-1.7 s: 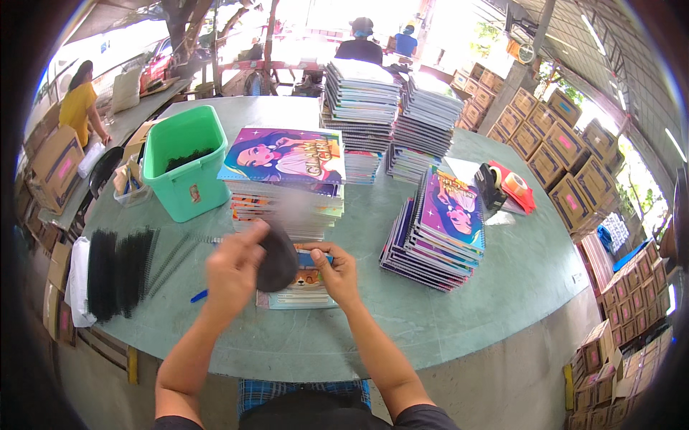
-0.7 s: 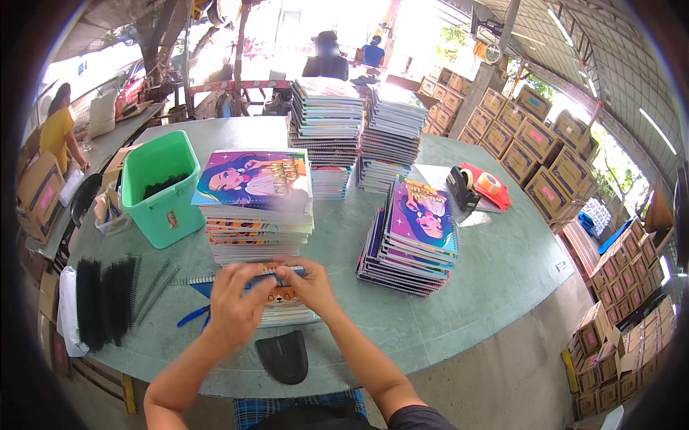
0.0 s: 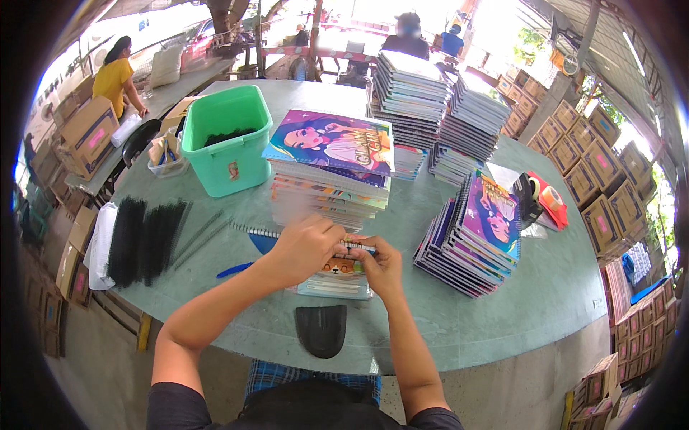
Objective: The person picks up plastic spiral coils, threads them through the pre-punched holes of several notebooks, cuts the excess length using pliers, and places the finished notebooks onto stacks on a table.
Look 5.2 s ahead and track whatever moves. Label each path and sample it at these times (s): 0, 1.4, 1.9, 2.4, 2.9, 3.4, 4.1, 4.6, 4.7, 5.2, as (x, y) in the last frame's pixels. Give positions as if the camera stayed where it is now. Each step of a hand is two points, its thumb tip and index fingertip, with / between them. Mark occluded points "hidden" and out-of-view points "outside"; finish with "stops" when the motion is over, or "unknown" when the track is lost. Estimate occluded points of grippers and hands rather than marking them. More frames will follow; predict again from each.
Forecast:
blue-handled pliers: (237, 270) (237, 270) (241, 256) (244, 245) (241, 246) (219, 212) (221, 214) (246, 259) (248, 258) (253, 265)
purple and blue notebook: (282, 243) (297, 243) (320, 239) (291, 249) (290, 252) (311, 248) (396, 212) (503, 223) stops
black spiral coil: (296, 238) (309, 230) (324, 224) (314, 224) (314, 230) (326, 240) hidden hidden hidden hidden
left hand: (342, 250)/(336, 239) (371, 259)/(376, 244) (285, 279)/(281, 258) (262, 265)/(265, 256) (261, 250)/(262, 257) (251, 227)/(252, 225) (232, 221)/(224, 208) (253, 265)/(238, 250) (252, 265)/(238, 251) (264, 273)/(252, 256)
right hand: (354, 251)/(354, 240) (369, 256)/(370, 248) (370, 247)/(374, 223) (278, 224)/(265, 209) (279, 227)/(281, 216) (272, 241)/(271, 230) (431, 224)/(436, 212) (469, 199)/(477, 191) (467, 198)/(473, 188) (329, 155)/(325, 136)

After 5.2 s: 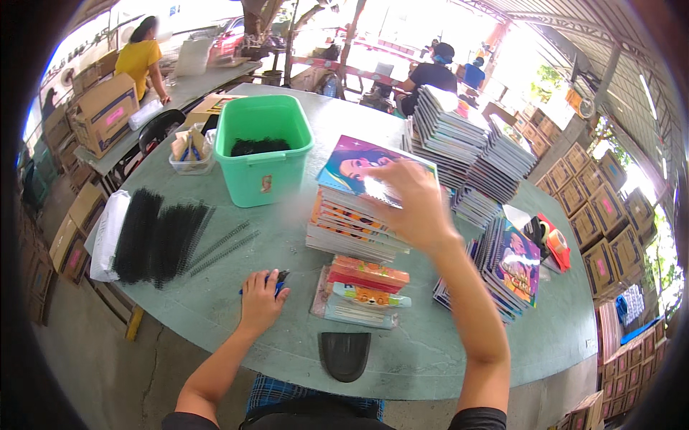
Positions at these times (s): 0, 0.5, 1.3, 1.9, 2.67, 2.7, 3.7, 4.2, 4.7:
batch of unbound notebooks: (368, 170) (398, 184) (431, 282) (441, 353) (448, 361) (450, 361) (443, 282) (384, 263) (379, 261)
left hand: (290, 292)/(278, 273) (290, 292)/(281, 273) (387, 314)/(382, 277) (419, 353)/(443, 333) (420, 366)/(417, 339) (421, 364)/(418, 337) (414, 301)/(412, 257) (332, 273)/(317, 244) (135, 244)/(133, 245)
right hand: (390, 191)/(389, 172) (362, 212)/(355, 181) (471, 322)/(516, 278) (447, 365)/(456, 356) (462, 377)/(474, 351) (463, 376)/(476, 351) (453, 313)/(473, 286) (409, 278)/(422, 266) (419, 271)/(437, 252)

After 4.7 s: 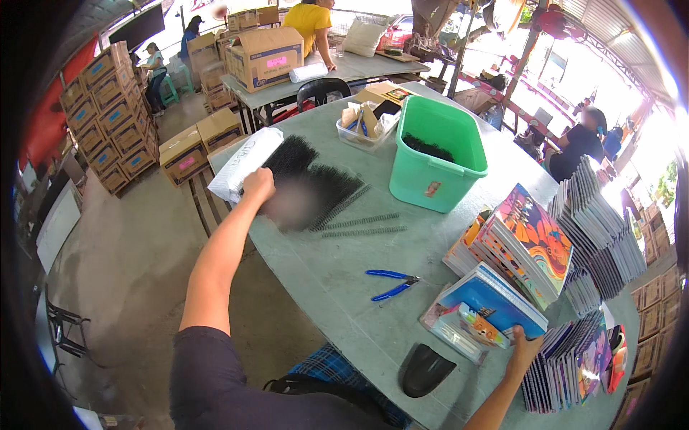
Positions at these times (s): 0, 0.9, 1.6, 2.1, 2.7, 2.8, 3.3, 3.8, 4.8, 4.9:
black rubber pad: (425, 370) (425, 370) (425, 370) (425, 370) (425, 370) (425, 370) (425, 370) (461, 277) (473, 303) (457, 332)
batch of unbound notebooks: (493, 302) (501, 311) (515, 302) stops
black spiral coil: hidden (385, 220) (430, 269) (441, 278) (404, 276) (398, 266) (426, 258) (421, 257) (430, 248) (460, 277)
left hand: (269, 181)/(266, 181) (412, 212)/(417, 208) (434, 272)/(441, 267) (454, 284)/(451, 276) (456, 277)/(454, 269) (447, 279)/(445, 270) (455, 281)/(450, 269) (446, 295)/(456, 272) (458, 298)/(479, 291) (456, 309)/(474, 303)
right hand: (521, 326)/(539, 316) (478, 294)/(485, 281) (479, 278)/(486, 275) (468, 293)/(470, 281) (472, 290)/(472, 285) (473, 291)/(475, 289) (468, 285)/(477, 282) (496, 310)/(501, 305) (507, 331)/(513, 320) (515, 336)/(521, 324)

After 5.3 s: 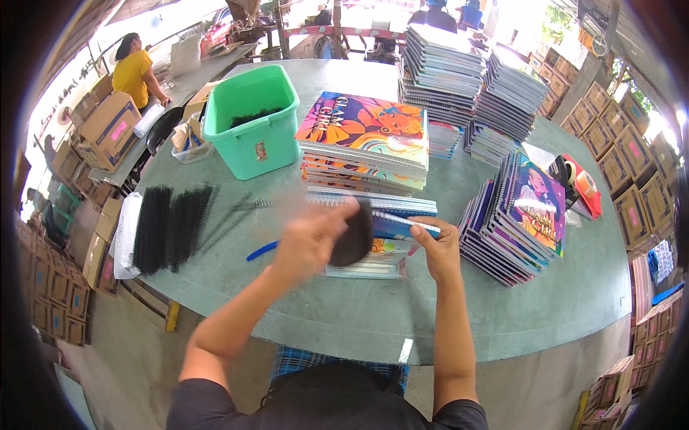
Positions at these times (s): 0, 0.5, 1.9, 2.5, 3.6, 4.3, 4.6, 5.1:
black rubber pad: (352, 233) (375, 232) (370, 305) stops
blue-handled pliers: (263, 250) (263, 250) (263, 250) (263, 250) (273, 250) (280, 233) stops
purple and blue notebook: (385, 227) (397, 226) (357, 221) (364, 225) (359, 230) (356, 223) stops
black spiral coil: (323, 209) (339, 208) (355, 208) (353, 216) (338, 213) (344, 201) (344, 203) (355, 204)
left hand: (326, 228)/(337, 210) (355, 224)/(361, 200) (426, 251)/(428, 239) (432, 254)/(437, 245) (274, 265)/(268, 244) (303, 240)/(309, 227) (298, 236)/(306, 228) (310, 230)/(294, 229)
right hand: (411, 228)/(409, 221) (415, 228)/(411, 222) (422, 244)/(419, 242) (429, 246)/(426, 243) (330, 219)/(326, 203) (324, 204)/(304, 190) (322, 206)/(300, 200) (323, 203)/(301, 194)

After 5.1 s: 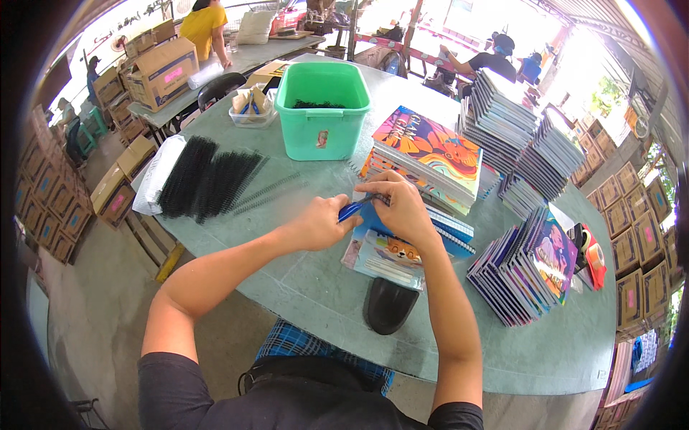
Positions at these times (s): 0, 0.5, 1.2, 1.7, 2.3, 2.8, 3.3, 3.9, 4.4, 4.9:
blue-handled pliers: (352, 210) (351, 212) (352, 210) (345, 206) (354, 209) (345, 241) (336, 220) (310, 62) (299, 211) (307, 248)
purple and blue notebook: (404, 228) (405, 228) (395, 227) (401, 225) (402, 229) (405, 230) (403, 230) (405, 219) (602, 234) (560, 253)
left hand: (362, 221)/(344, 217) (361, 225)/(341, 219) (363, 224)/(345, 220) (350, 218)/(344, 216) (359, 216)/(345, 215) (358, 218)/(366, 242) (349, 223)/(335, 218) (327, 67)/(317, 73) (306, 217)/(298, 206) (309, 256)/(300, 233)
right hand: (379, 202)/(362, 187) (376, 205)/(360, 193) (377, 203)/(362, 190) (376, 199)/(364, 184) (375, 204)/(360, 190) (376, 205)/(382, 195) (374, 207)/(380, 201) (416, 217)/(421, 208) (597, 255)/(597, 247) (569, 264)/(575, 256)

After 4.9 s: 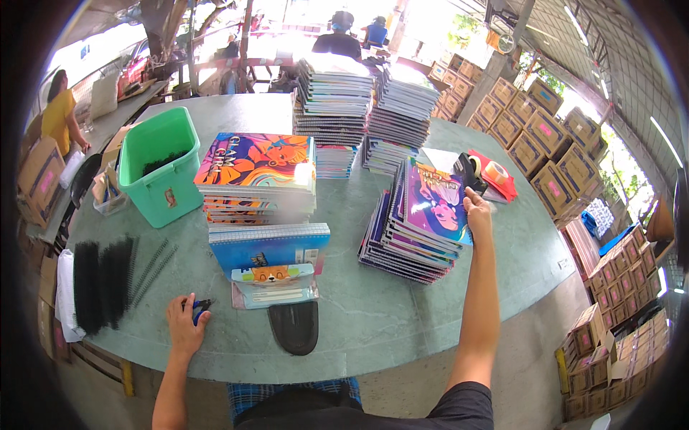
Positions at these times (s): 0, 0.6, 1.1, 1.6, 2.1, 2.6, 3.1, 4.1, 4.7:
purple and blue notebook: (437, 201) (399, 207) stops
black spiral coil: hidden hidden hidden (57, 270) (168, 288) (182, 277) (185, 285) (182, 265) (191, 254)
left hand: (209, 314)/(191, 296) (140, 297)/(137, 294) (85, 301)/(83, 302) (57, 269)/(52, 266) (176, 264)/(175, 258) (198, 266)/(202, 265) (210, 261)/(206, 256) (213, 263)/(203, 257) (290, 333)/(280, 310)
right hand: (464, 198)/(468, 187) (447, 174)/(448, 158) (239, 244)/(235, 221) (247, 268)/(227, 259) (223, 257)/(227, 248) (221, 256)/(223, 246) (222, 256)/(217, 246) (223, 251)/(223, 241) (246, 251)/(248, 241)

